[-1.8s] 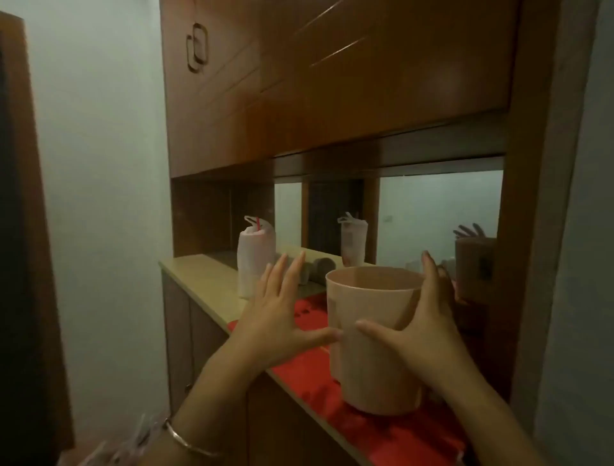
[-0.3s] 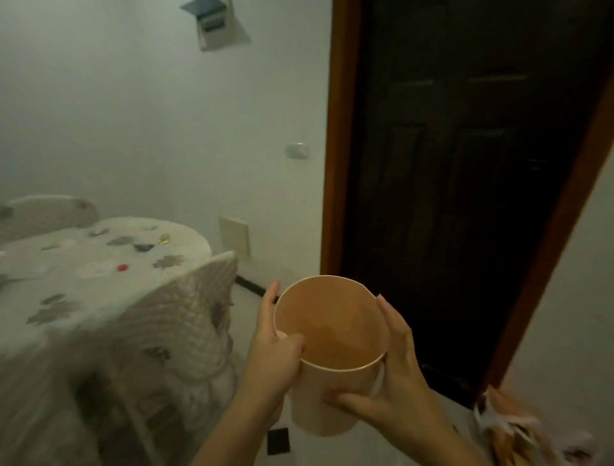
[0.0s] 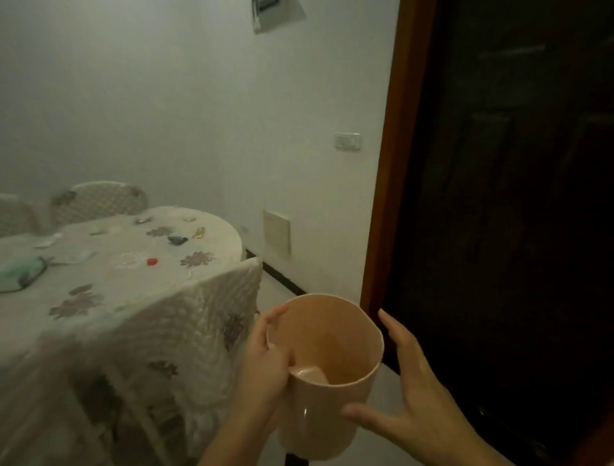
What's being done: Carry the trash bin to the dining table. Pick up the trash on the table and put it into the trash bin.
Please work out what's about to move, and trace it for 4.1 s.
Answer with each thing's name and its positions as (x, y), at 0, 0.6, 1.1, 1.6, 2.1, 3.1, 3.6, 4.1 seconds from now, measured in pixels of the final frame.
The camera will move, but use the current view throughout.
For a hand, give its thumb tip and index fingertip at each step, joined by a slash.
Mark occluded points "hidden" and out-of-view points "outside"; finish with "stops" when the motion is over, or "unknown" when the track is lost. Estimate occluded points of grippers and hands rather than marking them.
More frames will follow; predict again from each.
peach plastic trash bin: (324, 370) (322, 247) (287, 208) (237, 206) (201, 222) (199, 226) stops
long gold wrapper: (199, 233) (199, 233) (199, 233) (199, 233) (199, 233) (198, 236) (184, 209) hidden
left hand: (288, 356)/(294, 306) (305, 238)/(303, 213) (277, 198)/(267, 183) (231, 197)/(218, 186) (200, 209)/(182, 202) (204, 212)/(192, 211) (201, 213)/(191, 212) (198, 214)/(191, 214)
right hand: (334, 413)/(385, 309) (362, 239)/(367, 209) (315, 194)/(316, 178) (259, 185)/(252, 174) (216, 202)/(203, 192) (203, 234)/(196, 235) (189, 212)/(190, 214) (196, 205)/(182, 203)

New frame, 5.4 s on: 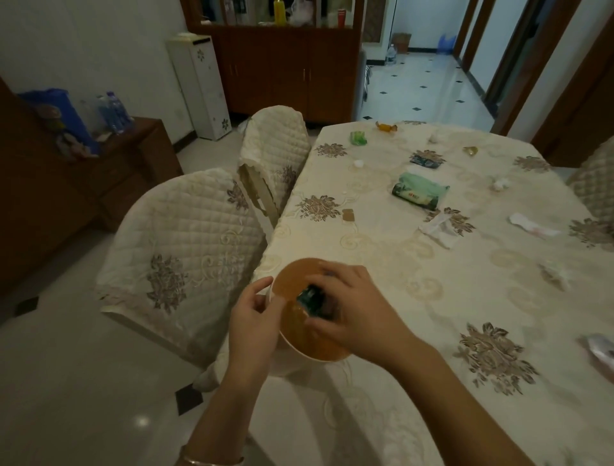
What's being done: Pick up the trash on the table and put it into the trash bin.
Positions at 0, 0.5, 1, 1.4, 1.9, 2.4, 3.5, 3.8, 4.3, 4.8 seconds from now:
peach plastic trash bin: (302, 317) (266, 288) (249, 280) (258, 285) (358, 329) (509, 404) (601, 394) (601, 361) outside outside
dark green wrapper: (316, 301) (252, 311) (236, 302) (241, 306) (334, 342) (482, 420) (601, 415) (604, 380) outside outside
red bottle cap: (349, 273) (349, 273) (347, 271) (340, 263) (342, 356) (464, 434) hidden hidden hidden hidden
large crumpled white tissue: outside outside outside outside outside outside (488, 384) (494, 368) (517, 365) (530, 372)
silver and pink wrapper: (602, 352) (602, 352) (602, 352) (602, 352) (602, 352) (602, 352) (602, 352) (602, 352) (598, 351) outside
left hand: (286, 290)/(276, 274) (233, 278)/(224, 261) (218, 271)/(208, 257) (226, 276)/(220, 258) (335, 300)/(332, 277) (471, 361)/(470, 334) (552, 351)/(550, 326) (557, 327)/(553, 303) (585, 327)/(576, 306) (599, 338)/(593, 315)
right hand: (304, 316)/(302, 269) (349, 276)/(353, 254) (351, 288)/(341, 273) (344, 263)/(340, 256) (369, 323)/(364, 296) outside/(600, 443) outside outside outside/(602, 342) outside

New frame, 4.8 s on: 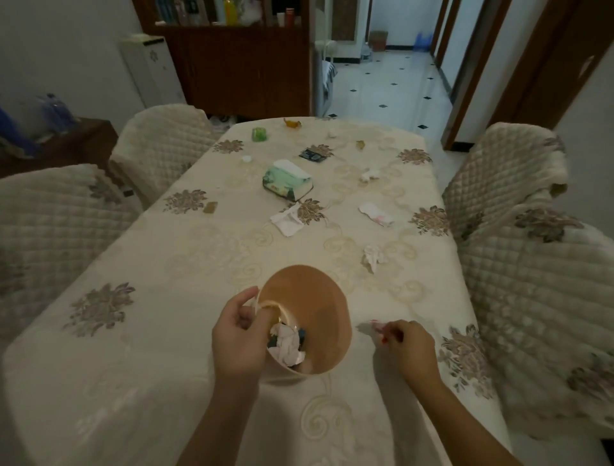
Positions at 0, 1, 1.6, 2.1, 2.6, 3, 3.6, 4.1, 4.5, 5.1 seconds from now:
peach plastic trash bin: (303, 321) (315, 273) (312, 264) (297, 278) (245, 253) (228, 237) (220, 253) (176, 363) outside outside
silver and pink wrapper: (381, 331) (317, 288) (313, 278) (303, 294) (245, 268) (225, 249) (218, 271) hidden hidden hidden
twisted white tissue: (372, 258) (372, 258) (365, 254) (294, 258) (238, 251) (222, 232) (211, 253) hidden hidden hidden
flat white tissue: (288, 221) (288, 221) (288, 221) (288, 221) (288, 221) (282, 218) (263, 192) (170, 381) outside outside
left hand: (267, 306)/(260, 285) (286, 265)/(273, 254) (279, 255)/(268, 247) (268, 271)/(256, 259) (212, 248)/(200, 240) (194, 234)/(185, 224) (185, 250)/(172, 244) (122, 385)/(95, 372) outside outside
right hand: (388, 334)/(383, 334) (376, 260)/(381, 241) (371, 257)/(363, 248) (294, 256)/(282, 241) (286, 221)/(290, 200) (278, 227)/(285, 209) (273, 194)/(268, 191) (177, 372)/(152, 367) outside outside

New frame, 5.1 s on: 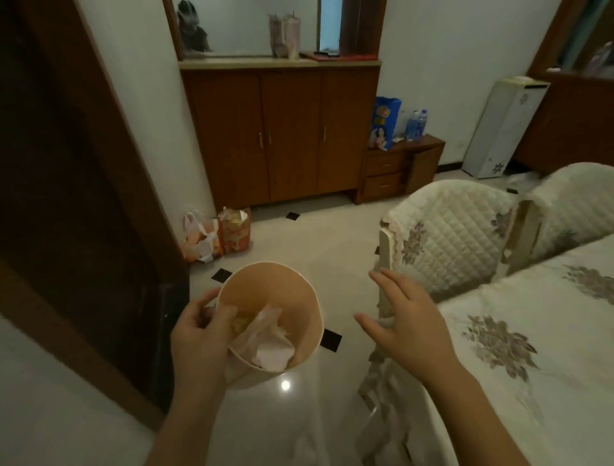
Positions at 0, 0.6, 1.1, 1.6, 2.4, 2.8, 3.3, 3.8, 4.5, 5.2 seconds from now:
peach plastic trash bin: (270, 320) (288, 163) (347, 125) (439, 122) outside outside outside outside outside outside
flat white tissue: (266, 342) (286, 172) (342, 129) (433, 126) outside outside outside outside outside outside
left hand: (232, 300)/(221, 282) (269, 152)/(265, 142) (340, 114)/(339, 109) (436, 110)/(437, 107) outside outside outside outside outside outside
right hand: (355, 315)/(370, 269) (336, 177)/(347, 155) (378, 147)/(393, 134) (459, 144)/(480, 134) outside outside outside outside outside outside

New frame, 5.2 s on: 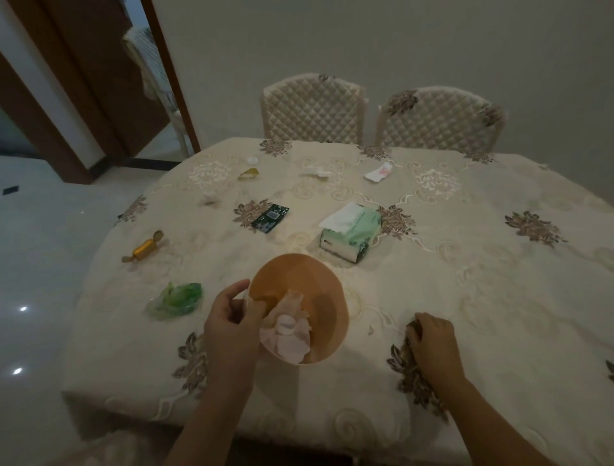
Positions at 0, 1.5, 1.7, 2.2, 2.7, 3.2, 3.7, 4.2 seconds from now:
peach plastic trash bin: (297, 309) (298, 313) (297, 313) (294, 312) (291, 311) (218, 319) outside outside
flat white tissue: (287, 331) (289, 333) (288, 335) (285, 333) (282, 333) (211, 345) outside outside
white bottle cap: (285, 324) (278, 336) (277, 334) (272, 334) (270, 334) hidden hidden hidden
left hand: (262, 295)/(254, 277) (262, 304)/(252, 283) (259, 301)/(250, 284) (257, 297)/(248, 285) (253, 298)/(244, 285) (172, 305)/(163, 286) outside outside
right hand: (414, 335)/(416, 329) (379, 312)/(381, 298) (371, 339)/(376, 326) (368, 328)/(371, 321) (368, 319)/(365, 321) (226, 295)/(226, 282) (144, 313)/(160, 281) (168, 308)/(175, 293)

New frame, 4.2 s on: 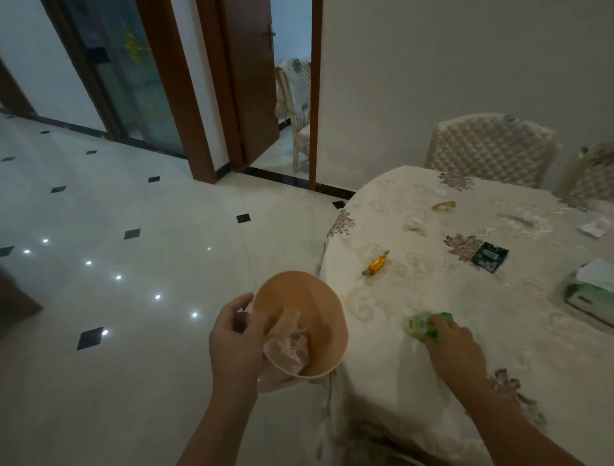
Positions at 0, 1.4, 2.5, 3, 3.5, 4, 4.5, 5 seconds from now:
peach plastic trash bin: (298, 327) (317, 194) (346, 158) (387, 150) (404, 144) (408, 132) (413, 132) (417, 133)
flat white tissue: (286, 346) (305, 194) hidden hidden hidden hidden hidden hidden
green plastic wrapper: (427, 326) (313, 206) (338, 168) (381, 156) (398, 149) (402, 139) (407, 138) (410, 140)
orange twisted candy wrapper: (376, 264) (380, 257) (344, 154) (385, 144) (396, 136) (407, 128) (412, 127) (415, 129)
small white tissue ball: (414, 225) (414, 225) (414, 225) (423, 223) (413, 143) (393, 136) (399, 135) (402, 136)
small gold wrapper: (443, 206) (443, 206) (443, 206) (443, 206) (443, 206) (443, 206) (448, 200) (410, 137)
left hand: (266, 304)/(256, 291) (308, 176)/(307, 173) (341, 141)/(343, 137) (383, 135)/(385, 131) (406, 133)/(409, 127) (409, 125)/(411, 117) (413, 126)/(417, 117) (418, 127)/(421, 119)
right hand: (433, 336)/(433, 320) (377, 256)/(392, 255) (397, 207)/(410, 200) (418, 226)/(424, 220) (407, 143)/(419, 138) (434, 194)/(453, 199) (444, 197)/(448, 201) (423, 128)/(436, 129)

